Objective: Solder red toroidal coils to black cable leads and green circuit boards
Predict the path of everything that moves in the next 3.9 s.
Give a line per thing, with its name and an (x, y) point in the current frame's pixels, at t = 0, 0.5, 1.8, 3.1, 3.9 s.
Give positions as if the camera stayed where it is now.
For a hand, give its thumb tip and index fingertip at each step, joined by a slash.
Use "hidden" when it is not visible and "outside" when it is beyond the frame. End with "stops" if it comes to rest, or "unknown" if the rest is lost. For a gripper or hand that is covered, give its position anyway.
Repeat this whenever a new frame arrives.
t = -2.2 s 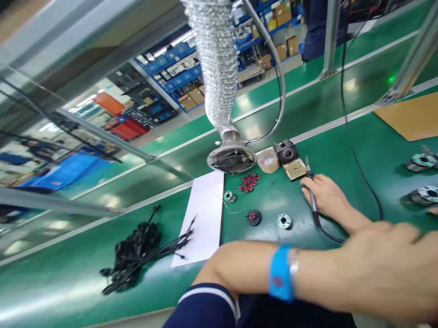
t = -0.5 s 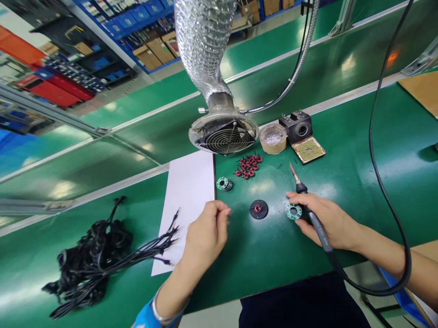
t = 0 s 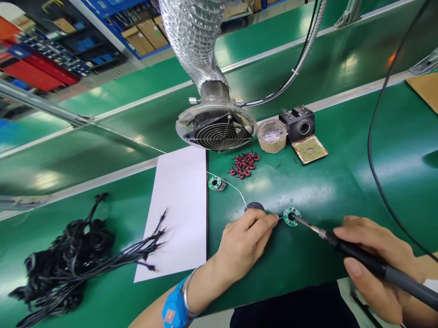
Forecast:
black soldering iron: (363, 258) (357, 262) (356, 254) (354, 239) (376, 230)
thin silver solder wire: (238, 191) (243, 185) (246, 189) (248, 190) (235, 198)
right hand: (347, 256)/(335, 235) (339, 257)/(326, 247) (343, 255)/(324, 245) (345, 243)/(323, 236) (353, 228)/(345, 212)

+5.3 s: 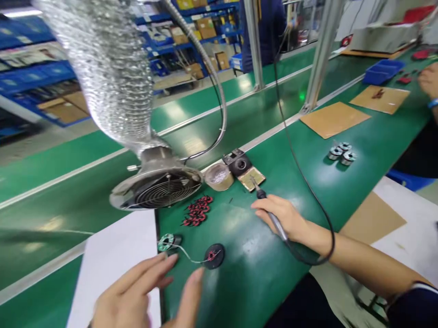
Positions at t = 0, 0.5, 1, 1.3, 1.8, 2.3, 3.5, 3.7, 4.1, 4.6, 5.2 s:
black soldering iron: (272, 217) (264, 195) (313, 141) (376, 102) (360, 146) (306, 197) (281, 257) (279, 261) (278, 262) (273, 260) (276, 264)
motor stator with green ring circuit board: (335, 153) (335, 153) (335, 153) (340, 153) (341, 155) (292, 193) (255, 260) (259, 261) (255, 262) stops
motor stator with green ring circuit board: (344, 148) (344, 148) (344, 148) (344, 148) (340, 147) (289, 187) (234, 209) stops
motor stator with green ring circuit board: (348, 159) (348, 159) (348, 159) (350, 159) (347, 159) hidden (272, 200) stops
right hand: (258, 212)/(252, 208) (257, 189)/(256, 187) (304, 131)/(298, 137) (359, 92)/(350, 100) (347, 142)/(342, 140) (296, 190)/(289, 185) (271, 266)/(261, 255) (266, 266)/(256, 262) (266, 267)/(255, 260) (263, 267)/(250, 260) (268, 257)/(248, 262)

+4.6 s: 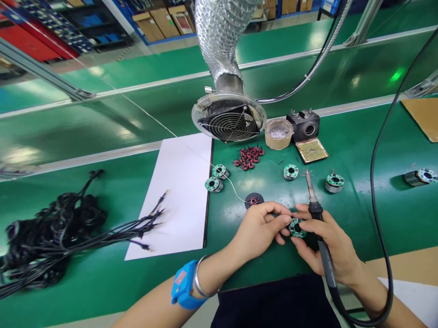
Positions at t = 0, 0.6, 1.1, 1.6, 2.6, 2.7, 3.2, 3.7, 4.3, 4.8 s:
black soldering iron: (322, 239) (335, 245) (364, 265) (368, 267) (312, 253) (318, 249) (356, 271) (350, 296) (350, 299) (326, 250)
left hand: (293, 219)/(290, 221) (288, 220)/(289, 223) (286, 220)/(291, 224) (286, 221)/(291, 224) (285, 218)/(283, 214) (289, 224)/(287, 218) (287, 232)/(292, 227) (288, 234)/(292, 228) (287, 235)/(293, 229) (284, 236)/(285, 217)
right hand: (301, 237)/(300, 226) (320, 234)/(304, 227) (347, 254)/(325, 243) (353, 255)/(331, 246) (294, 232)/(286, 235) (298, 229)/(292, 231) (337, 255)/(327, 234) (342, 283)/(324, 272) (346, 289)/(325, 281) (305, 239)/(302, 232)

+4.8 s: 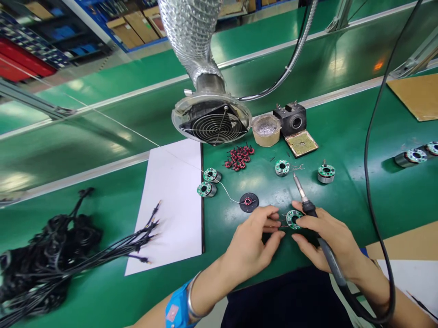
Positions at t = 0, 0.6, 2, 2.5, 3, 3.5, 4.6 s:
black soldering iron: (322, 241) (320, 235) hidden (322, 239) (328, 248) (324, 251) (328, 254)
motor stator with green ring circuit board: (295, 220) (296, 218) (295, 217) (296, 224) (299, 235) (297, 234) (298, 238)
left hand: (281, 232)/(280, 213) (286, 231)/(295, 222) (282, 227)/(287, 225) (283, 225)/(291, 212) (294, 234)/(285, 235) (300, 230)/(287, 236) (294, 235)/(287, 242)
right hand: (302, 233)/(297, 226) (299, 230)/(295, 214) unknown

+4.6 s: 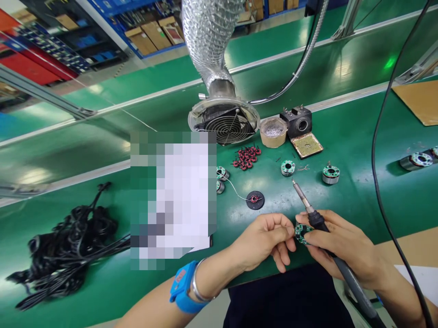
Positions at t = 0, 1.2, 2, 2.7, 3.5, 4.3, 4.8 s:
black soldering iron: (332, 250) (337, 246) (319, 225) (363, 222) (352, 205) stops
thin silver solder wire: (237, 195) (237, 195) (238, 196) (280, 218) (281, 217) stops
motor stator with green ring circuit board: (302, 234) (304, 236) (298, 214) (291, 207) stops
left hand: (299, 231)/(292, 237) (293, 230)/(297, 231) (241, 199)/(244, 190) (273, 224)/(277, 223) (274, 222)/(277, 221) stops
right hand: (317, 243)/(303, 242) (310, 243)/(306, 233) (297, 226)/(297, 211) (340, 221)/(328, 199) (335, 212)/(321, 210) stops

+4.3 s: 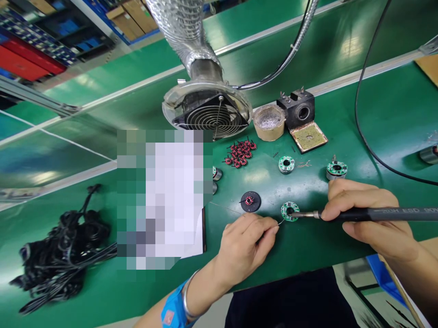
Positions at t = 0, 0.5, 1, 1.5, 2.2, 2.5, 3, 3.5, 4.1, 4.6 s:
black soldering iron: (363, 215) (362, 214) (362, 214) (361, 214) (362, 211) (362, 211) (365, 208) (361, 206) (357, 195) (373, 196)
right hand: (343, 219)/(326, 222) (340, 218)/(325, 222) (341, 219)/(325, 221) (341, 220)/(325, 222) (341, 218)/(325, 223) (336, 217)/(322, 222) (340, 213)/(325, 222) (339, 213)/(321, 223) (337, 209)/(316, 222) (349, 205)/(335, 212)

